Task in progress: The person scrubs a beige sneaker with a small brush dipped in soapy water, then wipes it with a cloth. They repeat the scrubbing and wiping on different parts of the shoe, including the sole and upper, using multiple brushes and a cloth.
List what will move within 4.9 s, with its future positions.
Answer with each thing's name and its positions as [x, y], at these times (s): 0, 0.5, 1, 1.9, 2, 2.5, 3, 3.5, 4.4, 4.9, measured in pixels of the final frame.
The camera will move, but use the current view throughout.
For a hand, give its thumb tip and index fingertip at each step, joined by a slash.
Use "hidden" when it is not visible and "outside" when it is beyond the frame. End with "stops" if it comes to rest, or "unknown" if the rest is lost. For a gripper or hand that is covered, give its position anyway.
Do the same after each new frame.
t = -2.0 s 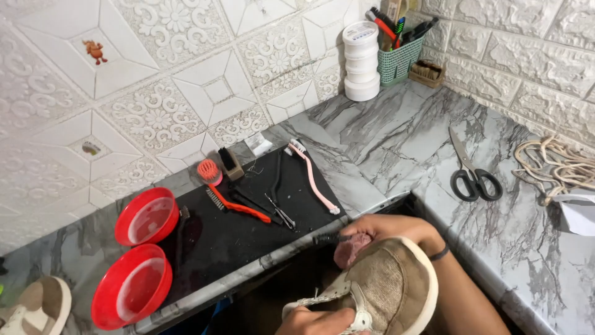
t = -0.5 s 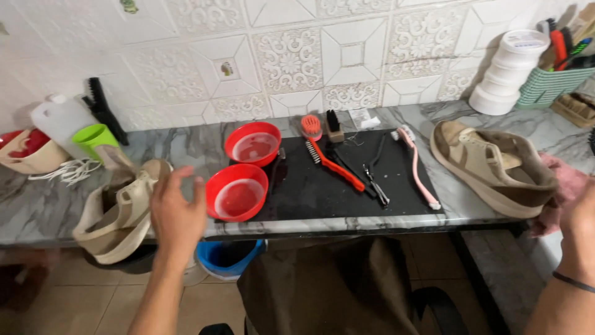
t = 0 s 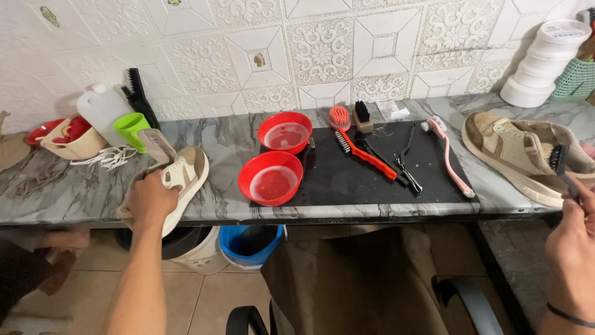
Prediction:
beige sneaker with loose tongue: [172, 186] [197, 207] [330, 218] [220, 251] [218, 256] [245, 266] [372, 195] [365, 193] stops
small black brush: [563, 172] [546, 175] [452, 201] [298, 139] [295, 139] [307, 151] [432, 141] [397, 174] [398, 157] [386, 198]
left hand: [178, 187]/[168, 182] [209, 229]/[190, 206] [320, 244]/[305, 217] [237, 282]/[218, 269] [238, 287]/[221, 274] [227, 281]/[241, 274] [363, 178]/[363, 172] [330, 167]/[337, 168] [326, 163]/[343, 165] [318, 168]/[338, 169]
right hand: [572, 200]/[564, 175] [547, 204]/[547, 188] [458, 217]/[451, 199] [318, 139]/[309, 132] [313, 137]/[302, 127] [334, 147]/[324, 141] [456, 138]/[455, 133] [397, 149]/[419, 156] [398, 134]/[419, 137] [381, 177]/[400, 182]

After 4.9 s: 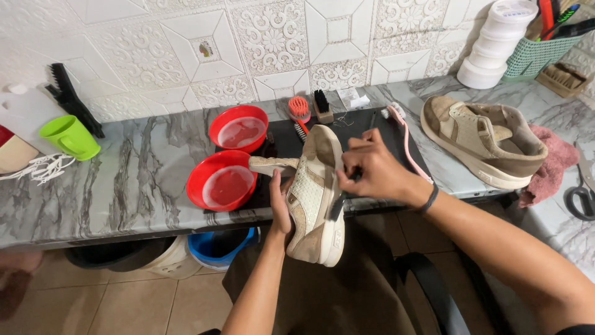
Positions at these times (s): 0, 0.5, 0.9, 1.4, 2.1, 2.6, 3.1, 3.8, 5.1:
small black brush: [342, 197] [363, 169] [372, 166] [350, 180] [337, 189] [346, 164] [330, 215] [336, 196] [367, 197]
left hand: [273, 168]/[296, 167] [268, 165]/[292, 163] [272, 162]/[291, 160] [270, 164]/[301, 163] [268, 163]/[299, 165] [271, 165]/[280, 163] [274, 166]/[285, 161] [269, 163]/[290, 160] [267, 165]/[277, 163]
right hand: [336, 176]/[355, 179] [368, 149]/[382, 159] [367, 152]/[379, 161] [360, 159]/[374, 168] [328, 164]/[351, 168] [346, 139]/[366, 144] [324, 193]/[343, 197] [332, 171]/[352, 177] [373, 176]/[389, 185]

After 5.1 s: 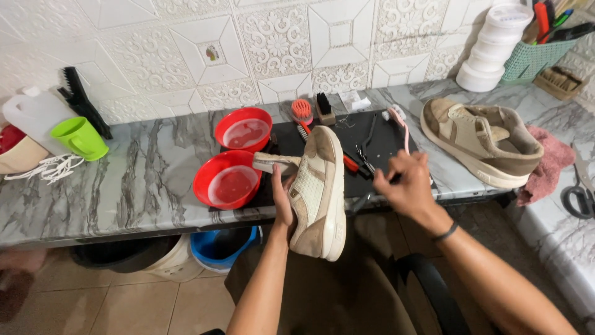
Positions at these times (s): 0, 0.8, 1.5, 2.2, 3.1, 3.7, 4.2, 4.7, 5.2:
beige sneaker with loose tongue: [318, 194] [327, 201] [327, 203] [324, 194] stops
small black brush: [369, 196] [238, 167] [255, 147] [338, 209] [347, 230] [341, 239] [359, 213] [351, 244] [372, 200]
left hand: [271, 166]/[281, 165] [287, 172]/[291, 159] [292, 165]/[310, 160] [278, 163]/[301, 166] [278, 165]/[287, 165] [279, 164]/[305, 166] [273, 161]/[291, 164] stops
right hand: [374, 176]/[390, 184] [258, 158]/[248, 152] [286, 145]/[276, 139] [334, 184]/[354, 189] [341, 211]/[365, 208] [335, 225]/[355, 219] [353, 189]/[378, 193] [352, 215]/[372, 226] [386, 174]/[403, 188]

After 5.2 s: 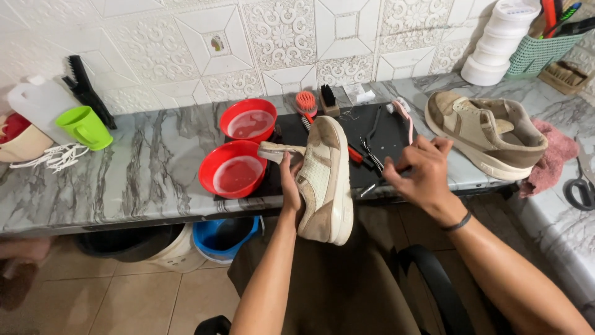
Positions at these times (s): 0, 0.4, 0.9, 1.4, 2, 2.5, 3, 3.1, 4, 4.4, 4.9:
small black brush: [375, 185] [358, 229] [381, 184] [350, 221] [353, 184] [334, 243] [361, 192] [348, 219] [397, 90] [266, 110] [231, 150]
left hand: [279, 150]/[291, 152] [282, 151]/[289, 152] [276, 152]/[287, 153] [282, 153]/[287, 154] [278, 152]/[296, 154] [281, 154]/[287, 154] [277, 153]/[297, 155] [276, 152]/[292, 154] [282, 153]/[293, 153] [288, 153]/[309, 154] [288, 155]/[303, 145]
right hand: [388, 159]/[405, 173] [359, 201]/[376, 212] [381, 160]/[398, 178] [353, 192]/[372, 204] [361, 165]/[376, 173] [328, 219]/[346, 221] [375, 164]/[392, 180] [353, 192]/[372, 206] [420, 102]/[414, 92] [289, 103]/[281, 101] [253, 139]/[240, 139]

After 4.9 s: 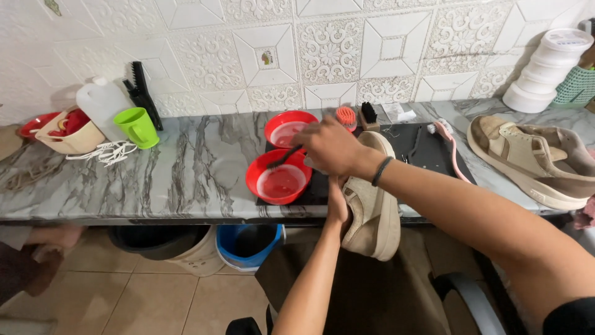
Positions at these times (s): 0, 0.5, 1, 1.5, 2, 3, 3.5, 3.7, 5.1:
beige sneaker with loose tongue: [372, 203] [373, 205] [367, 195] [364, 197] stops
small black brush: [285, 156] [289, 174] [379, 176] [395, 225] [387, 262] [404, 236] [403, 239] [415, 217] [396, 224]
left hand: [333, 166]/[345, 158] [335, 171]/[345, 162] [329, 161]/[355, 162] [326, 166]/[347, 166] [334, 166]/[338, 167] [325, 166]/[330, 166] [324, 166]/[339, 168] [325, 164]/[341, 167] [326, 167]/[333, 168]
right hand: [307, 148]/[295, 146] [307, 162]/[298, 159] [398, 167]/[406, 168] [387, 209]/[408, 205] [375, 239]/[398, 240] [409, 208]/[429, 219] [411, 214]/[429, 225] [421, 193]/[440, 207] [396, 201]/[414, 209]

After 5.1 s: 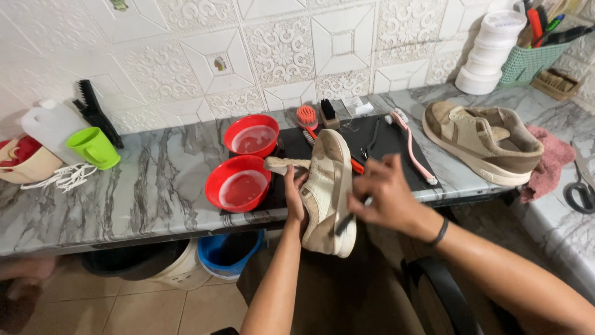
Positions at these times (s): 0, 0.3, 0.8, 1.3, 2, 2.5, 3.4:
small black brush: [350, 218] [348, 208] [356, 205] [357, 227] [371, 216] [371, 223] [371, 214]
right hand: [348, 195]/[365, 201] [351, 186]/[369, 192] [359, 183]/[375, 188] [361, 202]/[380, 210] [374, 196]/[388, 204] [378, 203]/[392, 215] [379, 194]/[393, 206]

